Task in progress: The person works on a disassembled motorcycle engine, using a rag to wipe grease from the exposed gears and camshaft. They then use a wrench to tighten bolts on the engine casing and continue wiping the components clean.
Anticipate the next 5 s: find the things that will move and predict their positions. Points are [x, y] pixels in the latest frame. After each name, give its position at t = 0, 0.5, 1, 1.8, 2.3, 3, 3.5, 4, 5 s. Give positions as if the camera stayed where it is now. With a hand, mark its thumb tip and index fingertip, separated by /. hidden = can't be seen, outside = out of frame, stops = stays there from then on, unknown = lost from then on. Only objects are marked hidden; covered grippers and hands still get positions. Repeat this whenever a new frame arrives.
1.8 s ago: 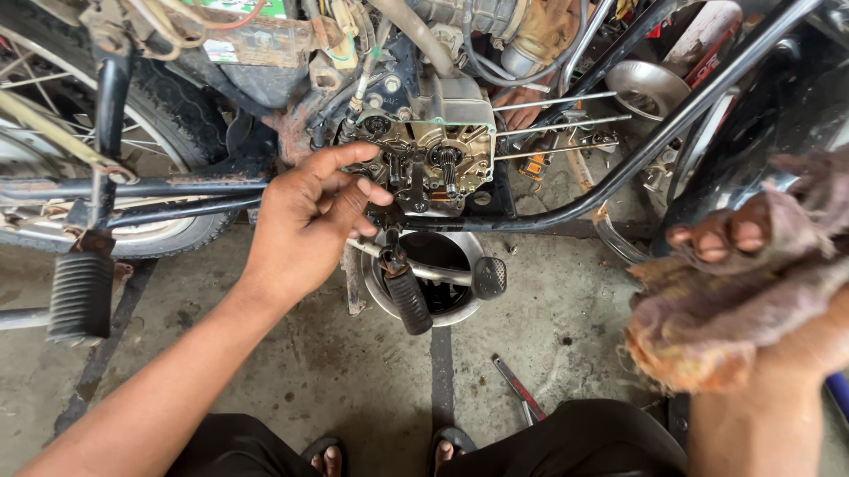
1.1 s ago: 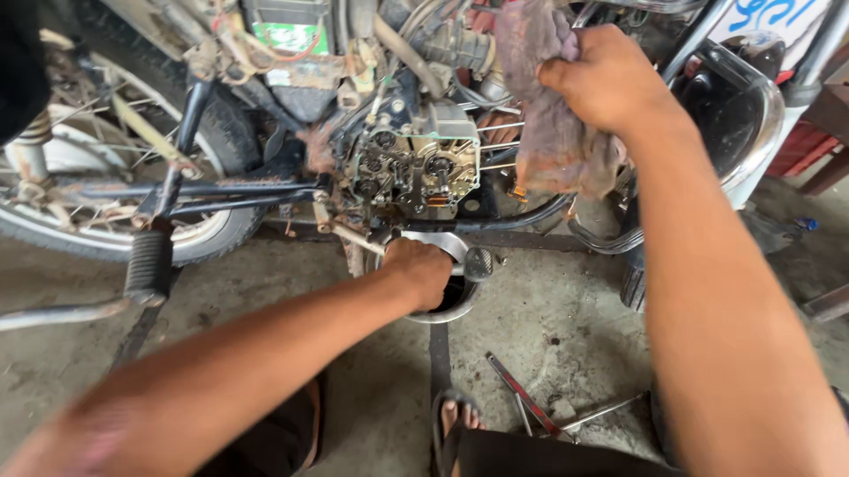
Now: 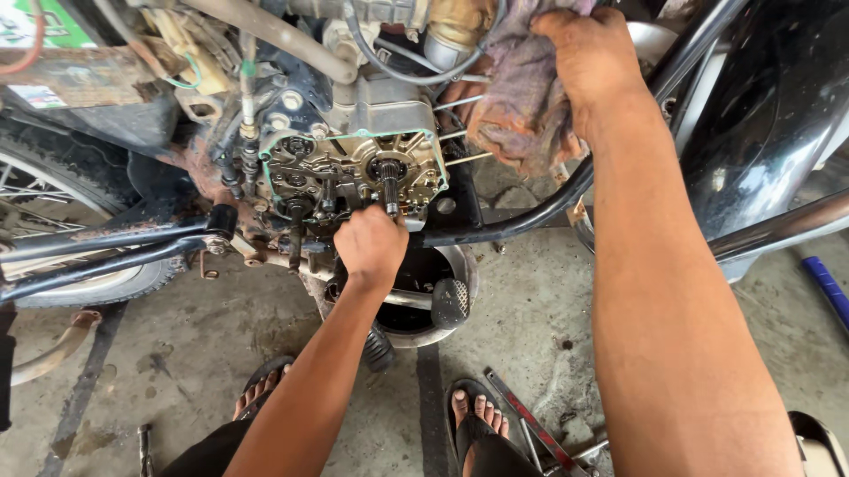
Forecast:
greasy purple rag: [524, 99] [506, 96] [508, 106] [540, 100] [463, 178] [334, 308] [310, 310] [387, 400] [409, 374]
red-handled screwdriver: hidden hidden hidden hidden hidden hidden hidden [525, 453] [449, 250]
small amber metal clip: hidden hidden hidden [419, 308] [413, 412] stops
left hand: [401, 218]/[382, 229] [403, 225]/[394, 238] [390, 220]/[394, 238] [402, 305]/[399, 297] unknown
right hand: [540, 20]/[563, 11] [519, 29]/[543, 21] [520, 33]/[543, 24] [560, 11]/outside unknown

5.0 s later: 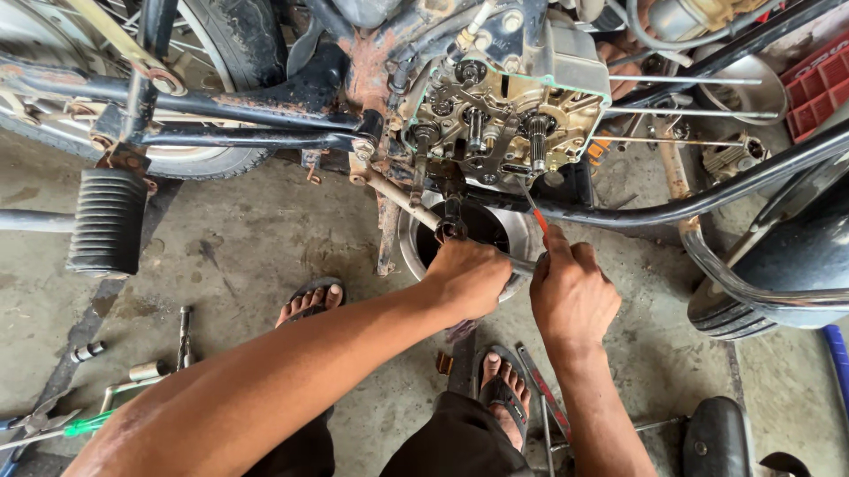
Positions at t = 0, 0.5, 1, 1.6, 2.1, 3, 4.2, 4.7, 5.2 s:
greasy purple rag: [460, 329] [463, 332] [462, 333] [462, 335] [461, 336] [488, 324] [458, 327] [427, 317] [439, 327]
red-handled screwdriver: [541, 223] [544, 218] [546, 216] [566, 195] [579, 167] [498, 252] [492, 350] [461, 333] [475, 330]
small rectangular oil filter screen: [516, 168] [516, 168] [516, 168] [516, 168] [516, 168] hidden outside outside outside
left hand: [479, 288]/[477, 287] [481, 291]/[477, 292] [477, 288]/[475, 291] [480, 287]/[479, 291] [508, 299]/[478, 294] [511, 266]/[506, 272] [493, 270]/[477, 258] [464, 266]/[449, 260] [479, 279]/[466, 271]
right hand: [549, 255]/[552, 227] [553, 258]/[554, 225] [553, 260]/[555, 226] [590, 209]/[575, 194] [612, 183]/[582, 164] [535, 205]/[537, 199] outside outside outside

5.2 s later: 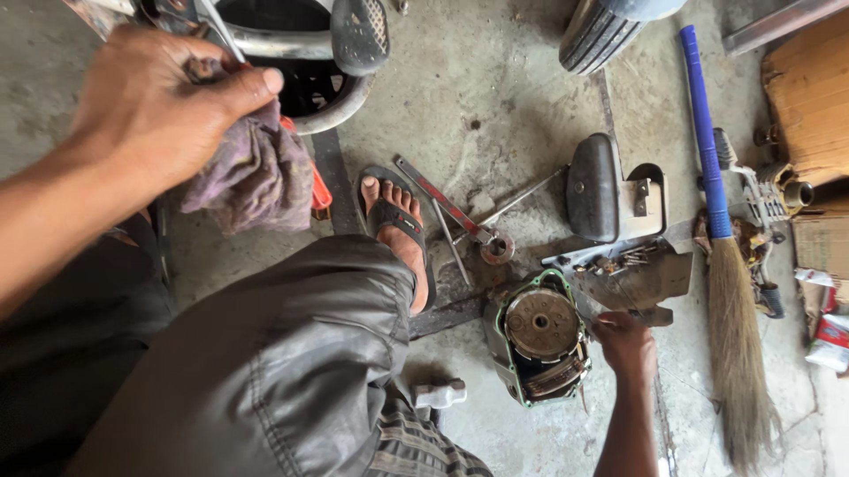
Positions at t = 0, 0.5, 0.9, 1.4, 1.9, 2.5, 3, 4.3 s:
greasy purple rag: [255, 172] [329, 175] [361, 208] [326, 228] [316, 120] [236, 89] [250, 108] hidden
red-handled screwdriver: [305, 159] [365, 145] [406, 165] [402, 169] [398, 172] hidden hidden hidden
left hand: [273, 87]/[260, 83] [341, 88]/[323, 73] [360, 164]/[350, 162] [326, 197]/[316, 197] [296, 89]/[308, 102] [184, 23]/[273, 54] [192, 61]/[261, 104] [320, 244]/[337, 236]
right hand: [596, 323]/[604, 316] [505, 185]/[484, 143] [424, 187]/[411, 171] [437, 222]/[422, 203] [390, 211]/[368, 188] [257, 69]/[207, 7] [267, 126]/[208, 39] [344, 207]/[344, 215]

